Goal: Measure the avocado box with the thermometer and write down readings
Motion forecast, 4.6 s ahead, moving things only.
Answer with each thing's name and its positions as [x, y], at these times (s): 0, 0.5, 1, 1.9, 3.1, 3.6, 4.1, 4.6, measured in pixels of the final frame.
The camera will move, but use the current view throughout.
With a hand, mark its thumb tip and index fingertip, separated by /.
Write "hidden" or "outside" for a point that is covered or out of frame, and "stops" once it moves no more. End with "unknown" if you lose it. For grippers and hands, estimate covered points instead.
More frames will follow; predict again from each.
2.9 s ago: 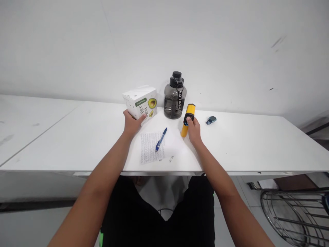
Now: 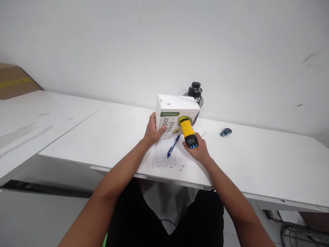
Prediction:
white avocado box: [176, 115] [153, 109] [153, 108] [160, 108] stops
yellow infrared thermometer: [189, 133] [198, 130] [205, 127] [198, 135] stops
blue pen: [173, 146] [173, 146] [173, 146] [173, 147] [187, 148] stops
left hand: [166, 126]/[159, 113] [154, 114]/[143, 111] [156, 116]/[144, 112] [160, 118]/[147, 111] stops

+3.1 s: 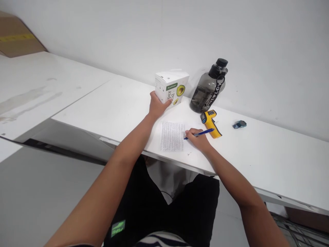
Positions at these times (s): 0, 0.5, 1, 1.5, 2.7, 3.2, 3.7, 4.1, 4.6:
white avocado box: [172, 88] [172, 88] [172, 88] [172, 87] [172, 88] [171, 89] [185, 92] [188, 95] [188, 95]
yellow infrared thermometer: [210, 123] [210, 123] [210, 123] [210, 123] [210, 123] [209, 118] [220, 113] [204, 114] [204, 114]
blue pen: [199, 134] [200, 133] [200, 133] [201, 132] [183, 128] stops
left hand: [171, 100]/[157, 93] [172, 100]/[158, 93] [171, 100]/[158, 93] [171, 100]/[158, 91] [172, 101]/[158, 90] [172, 99]/[159, 91] [178, 102]/[169, 88] [180, 106]/[172, 88] [180, 107]/[173, 89]
right hand: [184, 131]/[189, 139] [185, 132]/[191, 139] [185, 132]/[191, 139] [187, 131]/[192, 138] [193, 126]/[192, 119] [202, 125]/[211, 122] [208, 126]/[214, 113] [200, 129]/[197, 121] [201, 129]/[197, 123]

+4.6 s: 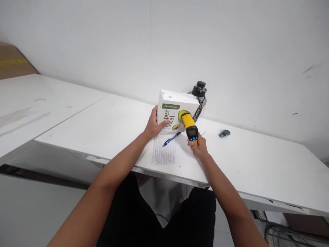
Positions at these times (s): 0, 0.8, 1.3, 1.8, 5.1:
white avocado box: [176, 111] [177, 112] [177, 112] [161, 107] [164, 105]
yellow infrared thermometer: [190, 127] [189, 127] [189, 127] [203, 124] [198, 134]
blue pen: [172, 139] [172, 139] [172, 139] [172, 139] [182, 127]
left hand: [169, 121]/[163, 106] [169, 122]/[163, 106] [169, 122]/[163, 107] [161, 114]/[148, 104] [166, 122]/[149, 105]
right hand: [189, 140]/[187, 135] [189, 140]/[186, 136] [189, 140]/[186, 136] [197, 132]/[196, 130] [183, 134]/[181, 134]

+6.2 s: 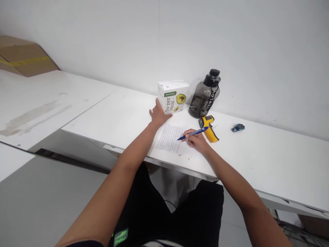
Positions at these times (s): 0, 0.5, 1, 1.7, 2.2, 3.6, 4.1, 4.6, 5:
yellow infrared thermometer: [208, 128] [208, 128] [208, 128] [208, 128] [208, 128] [208, 128] [208, 128] [206, 121] [209, 120]
blue pen: [193, 134] [195, 133] [195, 136] [194, 135] [194, 135] [194, 136] [192, 139] [182, 134] [182, 134]
left hand: [171, 115]/[157, 98] [171, 114]/[157, 98] [171, 114]/[157, 97] [171, 114]/[157, 98] [171, 114]/[157, 97] [172, 115]/[158, 99] [172, 115]/[159, 102] [173, 113]/[161, 106] [166, 100]/[158, 101]
right hand: [184, 134]/[184, 136] [184, 132]/[183, 132] [182, 135]/[183, 133] [183, 136]/[185, 138] [183, 136]/[185, 139] [185, 137]/[185, 139] [192, 131]/[189, 126] [203, 126]/[211, 117] [203, 124]/[211, 123]

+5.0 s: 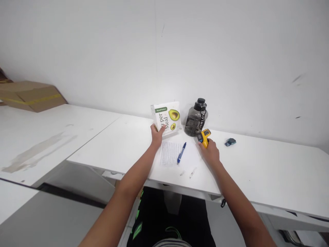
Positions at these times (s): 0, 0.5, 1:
white avocado box: [167, 118] [183, 123] [185, 126]
yellow infrared thermometer: [204, 137] [196, 142] [199, 139]
left hand: [165, 124]/[158, 124] [176, 132]/[169, 124] [178, 135]/[171, 125]
right hand: [200, 141]/[206, 140] [198, 153]/[195, 150] [200, 151]/[196, 148]

